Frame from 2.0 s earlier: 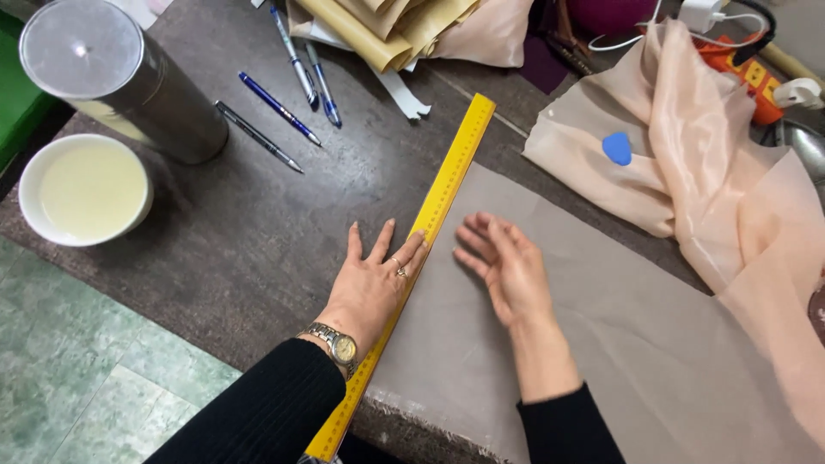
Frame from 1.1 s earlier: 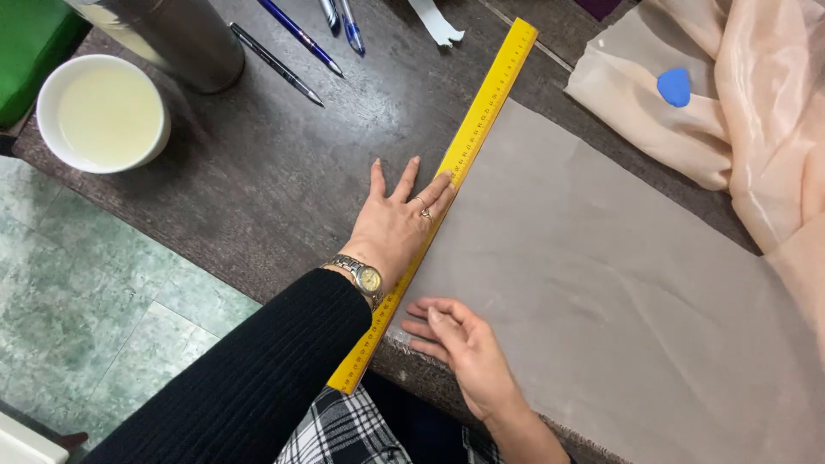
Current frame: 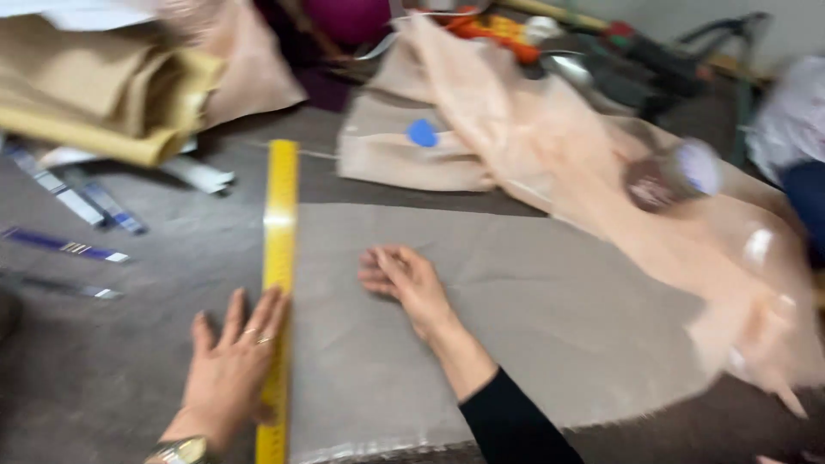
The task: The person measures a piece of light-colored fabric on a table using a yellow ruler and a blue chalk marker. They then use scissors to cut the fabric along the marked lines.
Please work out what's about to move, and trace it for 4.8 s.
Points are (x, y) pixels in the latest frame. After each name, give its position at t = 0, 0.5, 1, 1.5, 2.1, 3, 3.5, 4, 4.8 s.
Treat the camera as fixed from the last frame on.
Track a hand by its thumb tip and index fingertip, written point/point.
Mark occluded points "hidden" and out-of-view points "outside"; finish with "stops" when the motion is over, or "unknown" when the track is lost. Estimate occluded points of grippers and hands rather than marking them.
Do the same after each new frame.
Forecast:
yellow ruler: (277, 309) (277, 309) (277, 309) (277, 309) (277, 309) (258, 325) (304, 292) (389, 439) (346, 396)
blue tailor's chalk: (421, 133) (421, 133) (418, 134) (416, 138) (673, 389) (639, 369) (682, 388) (640, 421) (577, 395)
left hand: (266, 427)/(284, 297) (263, 424)/(280, 295) (264, 427)/(281, 298) (259, 427)/(282, 297) (268, 430)/(210, 356) outside outside outside (133, 401)/(133, 391)
right hand: (383, 255)/(373, 254) (583, 287)/(572, 284) (433, 140)/(436, 134) (415, 143)/(433, 129) (668, 389)/(671, 389) (634, 372)/(639, 369) (674, 389)/(670, 378) (633, 418)/(631, 406) (576, 397)/(574, 392)

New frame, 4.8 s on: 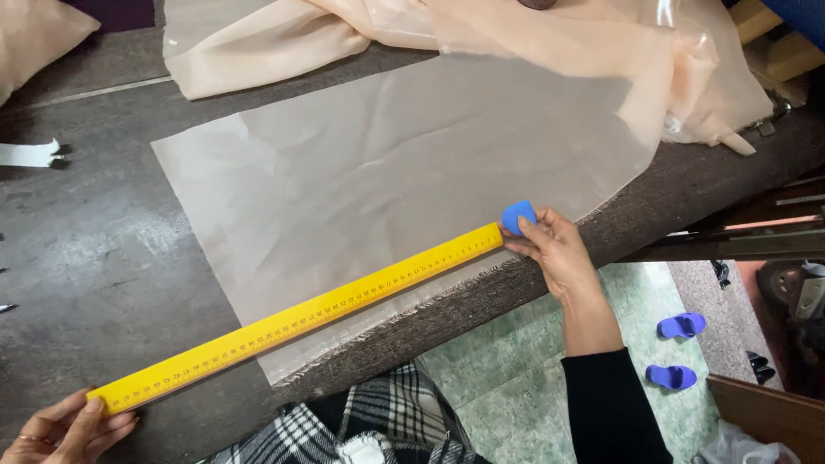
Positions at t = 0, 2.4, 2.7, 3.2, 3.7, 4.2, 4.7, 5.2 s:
yellow ruler: (307, 316) (350, 249) (352, 229) (353, 213) (228, 185) (211, 141) (221, 141) (238, 134)
blue tailor's chalk: (518, 218) (528, 138) (505, 147) (488, 144) (502, 137) (521, 165) (524, 173) (526, 182)
right hand: (520, 221)/(519, 219) (532, 138)/(523, 138) (507, 151)/(503, 150) (493, 146)/(487, 147) (507, 140)/(501, 139) (527, 169)/(521, 165) (532, 185)/(533, 176) (530, 187)/(528, 186)

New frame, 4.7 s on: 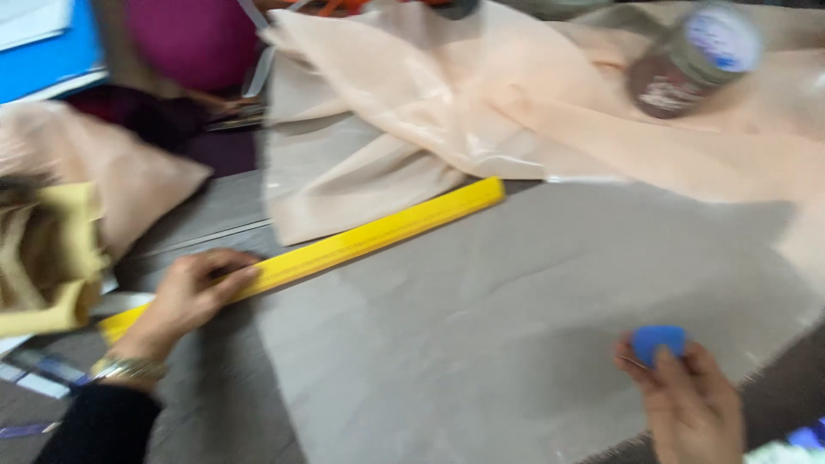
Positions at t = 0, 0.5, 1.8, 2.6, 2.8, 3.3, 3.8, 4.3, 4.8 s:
yellow ruler: (309, 259) (322, 255) (311, 262) (330, 256) (333, 256) (312, 267) (311, 270) (335, 259) (298, 280)
blue tailor's chalk: (659, 344) (655, 339) (621, 330) (637, 321) (637, 315) (607, 323) (607, 309) (639, 296) (580, 315)
right hand: (669, 361)/(673, 353) (660, 347)/(657, 346) (631, 339)/(627, 336) (640, 328)/(639, 326) (634, 320)/(622, 319) (617, 336)/(624, 325) (621, 327)/(630, 313) (638, 297)/(623, 297) (587, 325)/(585, 317)

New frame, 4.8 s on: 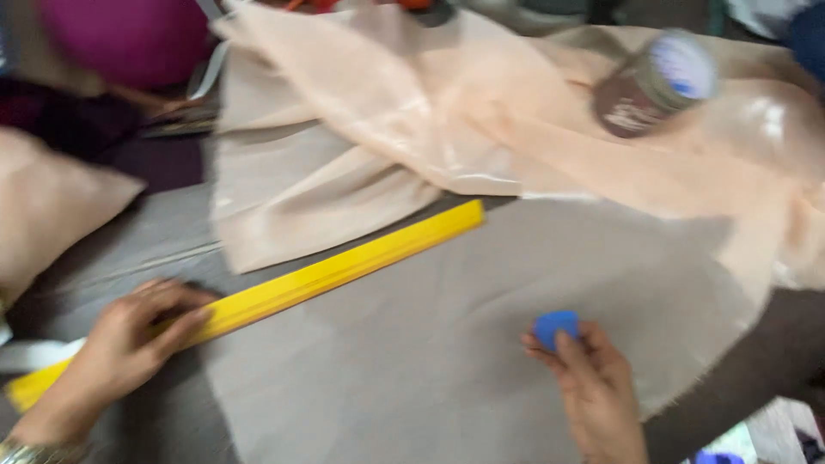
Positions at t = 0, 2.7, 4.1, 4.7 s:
yellow ruler: (258, 303) (528, 380) (547, 367) (546, 364)
blue tailor's chalk: (557, 330) outside outside outside
left hand: (206, 315)/(217, 306) (507, 274)/(489, 227) (518, 306)/(490, 226) (517, 306)/(490, 224)
right hand: (565, 340)/(562, 331) outside outside outside

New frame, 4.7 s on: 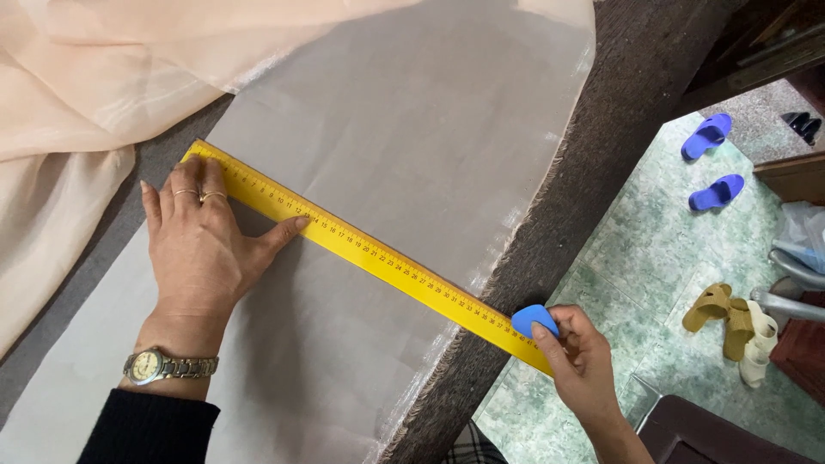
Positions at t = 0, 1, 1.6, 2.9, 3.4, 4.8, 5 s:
yellow ruler: (374, 258) (353, 239) (354, 245) (380, 255) (366, 246) (396, 266) (397, 267)
blue tailor's chalk: (534, 322) (245, 131) (228, 128) (364, 208) (337, 198) (455, 270) (504, 297)
left hand: (303, 223)/(209, 160) (323, 224)/(245, 173) (325, 227)/(255, 188) (326, 229)/(269, 198) (377, 258)/(295, 205) (423, 286)/(343, 254) (423, 284)/(345, 254)
right hand: (536, 329)/(530, 326) (253, 136)/(256, 121) (230, 129)/(231, 120) (372, 216)/(369, 209) (340, 203)/(341, 194) (465, 272)/(464, 272) (513, 296)/(512, 300)

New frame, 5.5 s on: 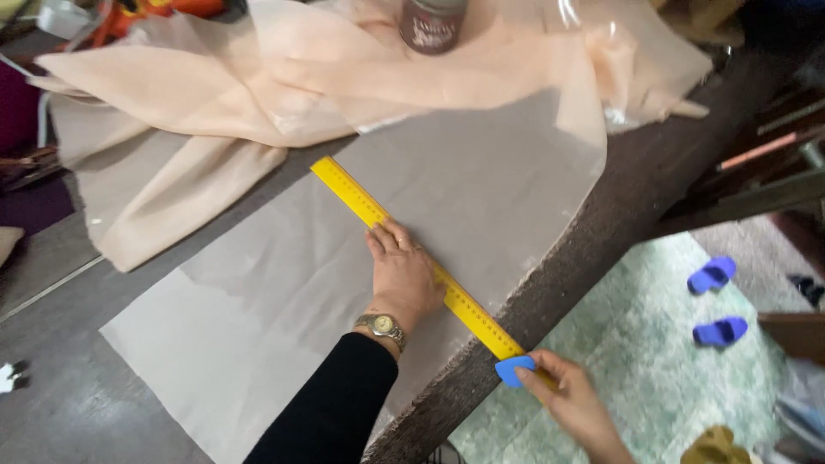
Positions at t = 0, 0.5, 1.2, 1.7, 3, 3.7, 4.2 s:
yellow ruler: (433, 275) (282, 257) (109, 431) (205, 458) (205, 452) outside outside
blue tailor's chalk: (516, 371) (438, 362) (411, 286) (409, 240) (426, 255) (446, 264) (450, 261)
left hand: (444, 286)/(409, 246) (365, 363)/(368, 337) outside outside outside outside outside
right hand: (516, 371)/(508, 369) (444, 370)/(439, 357) (419, 288)/(415, 273) (417, 239)/(417, 233) (432, 253)/(429, 246) (452, 262)/(450, 262) (453, 260)/(454, 263)

